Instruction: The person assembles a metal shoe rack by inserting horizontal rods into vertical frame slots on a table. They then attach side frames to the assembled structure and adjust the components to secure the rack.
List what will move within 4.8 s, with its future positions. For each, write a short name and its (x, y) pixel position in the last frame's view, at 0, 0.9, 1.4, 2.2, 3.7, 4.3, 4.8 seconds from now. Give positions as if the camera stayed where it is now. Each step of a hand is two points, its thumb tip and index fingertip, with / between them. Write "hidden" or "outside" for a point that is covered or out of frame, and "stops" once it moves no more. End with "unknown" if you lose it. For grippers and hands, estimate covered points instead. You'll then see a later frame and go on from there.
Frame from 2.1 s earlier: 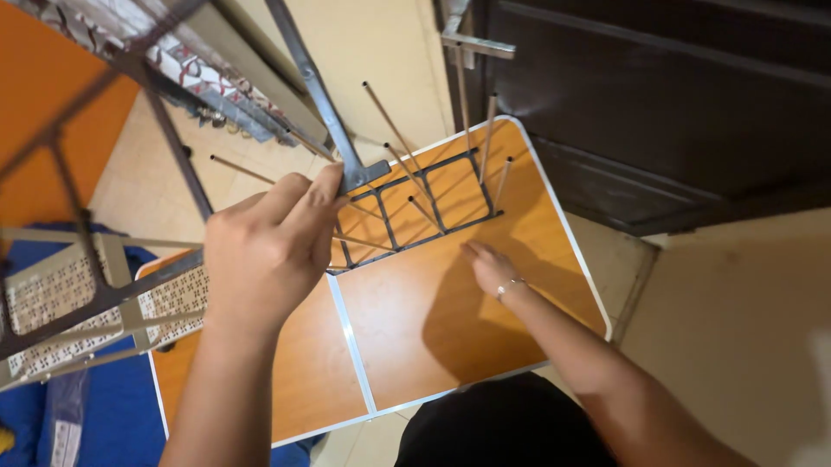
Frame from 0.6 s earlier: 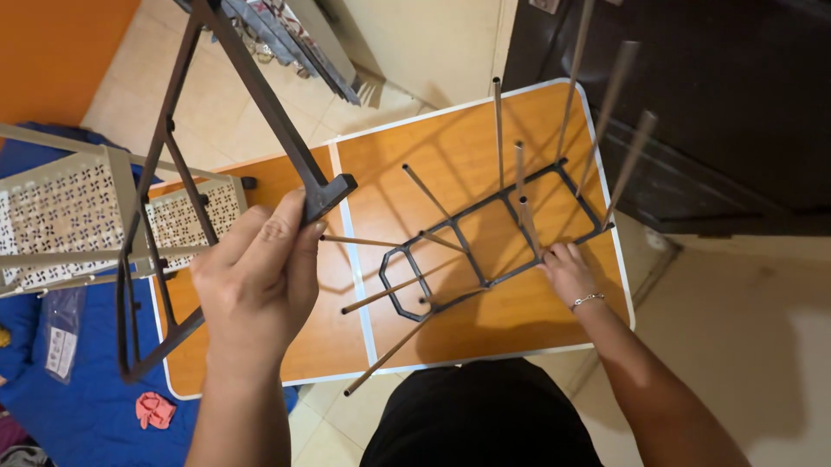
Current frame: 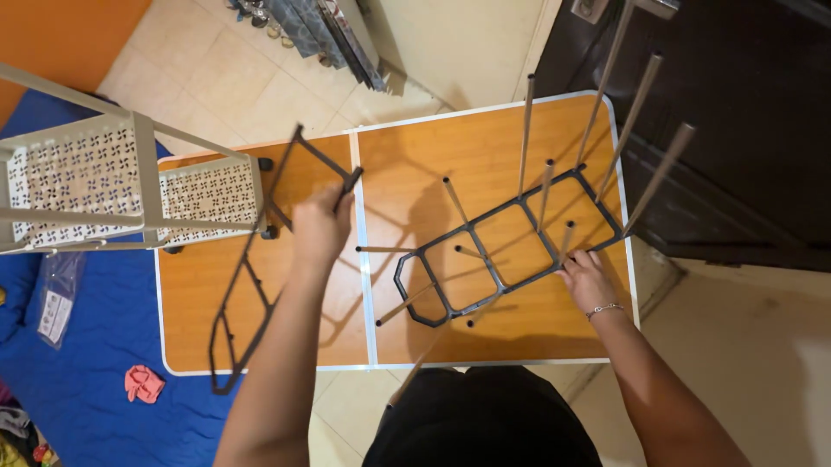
black ladder-shaped side frame: (270, 259) (299, 264) stops
black side frame with metal rods: (509, 240) (526, 230) (525, 225) (508, 214) (468, 224) (462, 215) (464, 214)
left hand: (349, 194)/(343, 186) (411, 231)/(408, 212) (430, 254)/(427, 247) (435, 267)/(437, 263) (456, 290)/(455, 288) (478, 299)/(477, 297) (488, 301)/(489, 301)
right hand: (557, 271)/(559, 258) (578, 261)/(581, 254) (577, 263)/(581, 248) (577, 246)/(577, 230) (577, 210)/(579, 203) (564, 191)/(567, 183) (560, 189)/(563, 182)

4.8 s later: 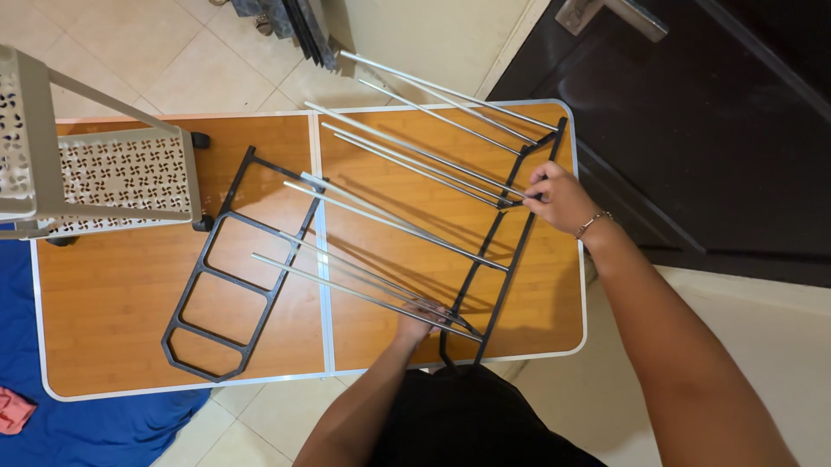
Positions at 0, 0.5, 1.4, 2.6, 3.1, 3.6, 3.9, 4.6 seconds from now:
black ladder-shaped side frame: (239, 265) (239, 265) (239, 265) (234, 292) (218, 286) (153, 253) (182, 366) (202, 428)
black side frame with metal rods: (436, 223) (439, 225) (445, 222) (464, 218) (457, 218) (447, 254) stops
left hand: (443, 310)/(443, 309) (451, 312)/(450, 311) (451, 309)/(453, 311) (275, 337)/(279, 323) (275, 323)/(269, 317) (225, 320)/(226, 314) (192, 383)/(209, 368) (232, 424)/(244, 380)
right hand: (525, 204)/(528, 197) (525, 203)/(527, 194) (529, 201)/(531, 197) (527, 211)/(539, 186) (481, 307)/(494, 276) (450, 338)/(454, 308) (420, 295)/(425, 255) (333, 285)/(332, 283)

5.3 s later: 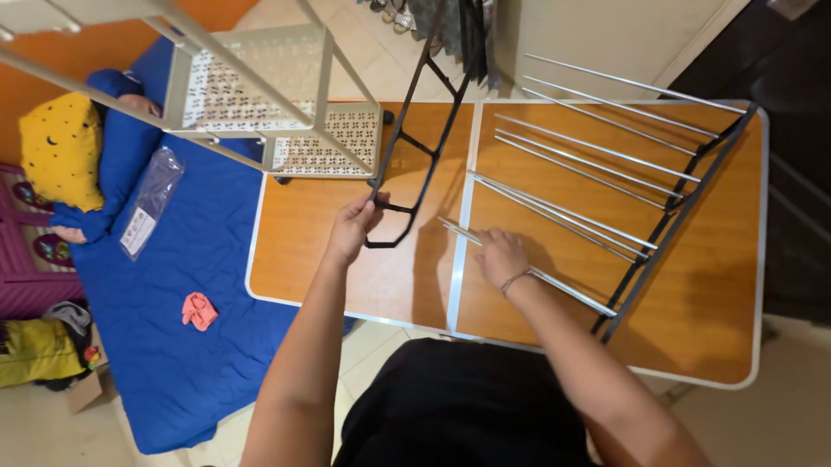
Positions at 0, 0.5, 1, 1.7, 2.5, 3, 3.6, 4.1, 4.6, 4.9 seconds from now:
black ladder-shaped side frame: (425, 123) (445, 128) (459, 140) (468, 142) (471, 139) (468, 136) (475, 135) stops
black side frame with metal rods: (600, 188) (610, 201) (608, 202) (605, 197) (606, 195) (605, 195) (606, 200) (604, 202) (607, 203) (611, 196)
left hand: (372, 203)/(386, 197) (398, 198)/(410, 194) (408, 208)/(418, 202) (410, 211)/(420, 204) (411, 209)/(421, 200) (411, 209)/(422, 203) (415, 209)/(424, 202) (415, 202)/(424, 193) stops
right hand: (477, 256)/(479, 233) (481, 250)/(475, 240) (476, 249)/(469, 240) (475, 247)/(466, 238) (480, 248)/(467, 236) (477, 247)/(466, 236) (474, 247)/(466, 237) (466, 280)/(456, 261) (487, 258)/(484, 232) (487, 252)/(474, 238)

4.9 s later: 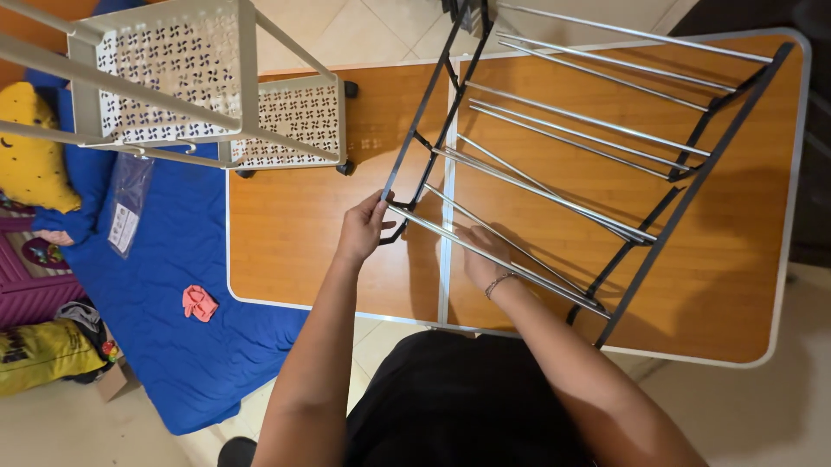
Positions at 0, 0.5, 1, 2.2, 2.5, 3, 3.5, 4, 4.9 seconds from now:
black ladder-shaped side frame: (436, 117) (435, 116) (432, 113) (439, 113) (441, 111) (435, 108) (434, 107) (447, 105) (421, 133)
black side frame with metal rods: (597, 169) (596, 170) (589, 172) (600, 164) (600, 164) (600, 165) (603, 157) (609, 155) (601, 180)
left hand: (386, 202)/(392, 193) (389, 201)/(392, 193) (391, 213)/(391, 201) (390, 219)/(395, 196) (389, 218)/(396, 198) (391, 221)/(398, 201) (407, 222)/(394, 196) (409, 237)/(404, 227) (385, 256)/(383, 253)
right hand: (469, 245)/(453, 231) (469, 247)/(456, 236) (469, 245)/(461, 227) (475, 244)/(468, 230) (475, 245)/(467, 230) (472, 243)/(463, 230) (472, 277)/(455, 268) (584, 332)/(600, 321) (616, 343)/(614, 333)

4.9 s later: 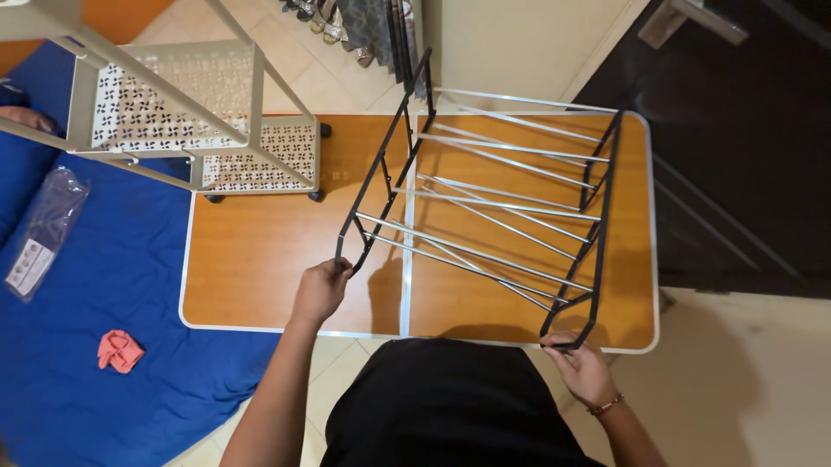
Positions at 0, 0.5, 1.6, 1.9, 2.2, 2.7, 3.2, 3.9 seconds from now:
black ladder-shaped side frame: (388, 166) (368, 199) (348, 178) (353, 161) (360, 143) (354, 148) (343, 148) (344, 156)
black side frame with metal rods: (530, 214) (533, 222) (554, 198) (554, 182) (551, 172) (540, 173) (540, 173) (535, 190)
left hand: (350, 271)/(348, 268) (329, 290)/(326, 286) (305, 148)/(300, 153) (319, 116)/(318, 113) (332, 88)/(327, 81) (326, 172)/(301, 134) (350, 209)/(338, 186) (338, 210)/(345, 204)
right hand: (548, 351)/(547, 343) (595, 353)/(590, 351) (728, 197)/(696, 195) (734, 147)/(704, 136) (747, 112)/(721, 110) (706, 211)/(792, 176) (474, 269)/(465, 247) (441, 228)/(439, 217)

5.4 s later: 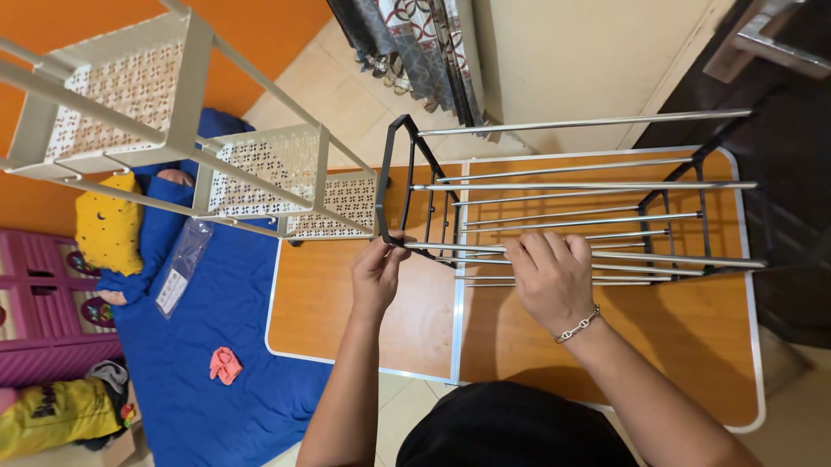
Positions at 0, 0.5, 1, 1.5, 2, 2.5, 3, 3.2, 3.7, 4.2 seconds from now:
black ladder-shaped side frame: (418, 195) (418, 194) (418, 195) (418, 191) (421, 186) (416, 184) stops
black side frame with metal rods: (604, 208) (599, 208) (602, 209) (598, 206) (602, 198) (602, 198) (593, 191) (591, 190) (601, 189) (600, 193)
left hand: (403, 248)/(402, 235) (402, 247)/(401, 228) (406, 247)/(406, 230) (413, 251)/(407, 234) (430, 251)/(427, 242) (430, 250)/(425, 239) (424, 247)/(420, 237) (427, 246)/(423, 234) (432, 247)/(427, 234) (433, 251)/(426, 234)
right hand: (513, 249)/(507, 246) (514, 248)/(505, 247) (512, 252)/(503, 248) (510, 246)/(500, 234) (566, 294)/(558, 279) (674, 274)/(723, 251) (683, 257)/(685, 242) (692, 250)/(693, 232) (666, 259)/(679, 257) (669, 260)/(679, 256)

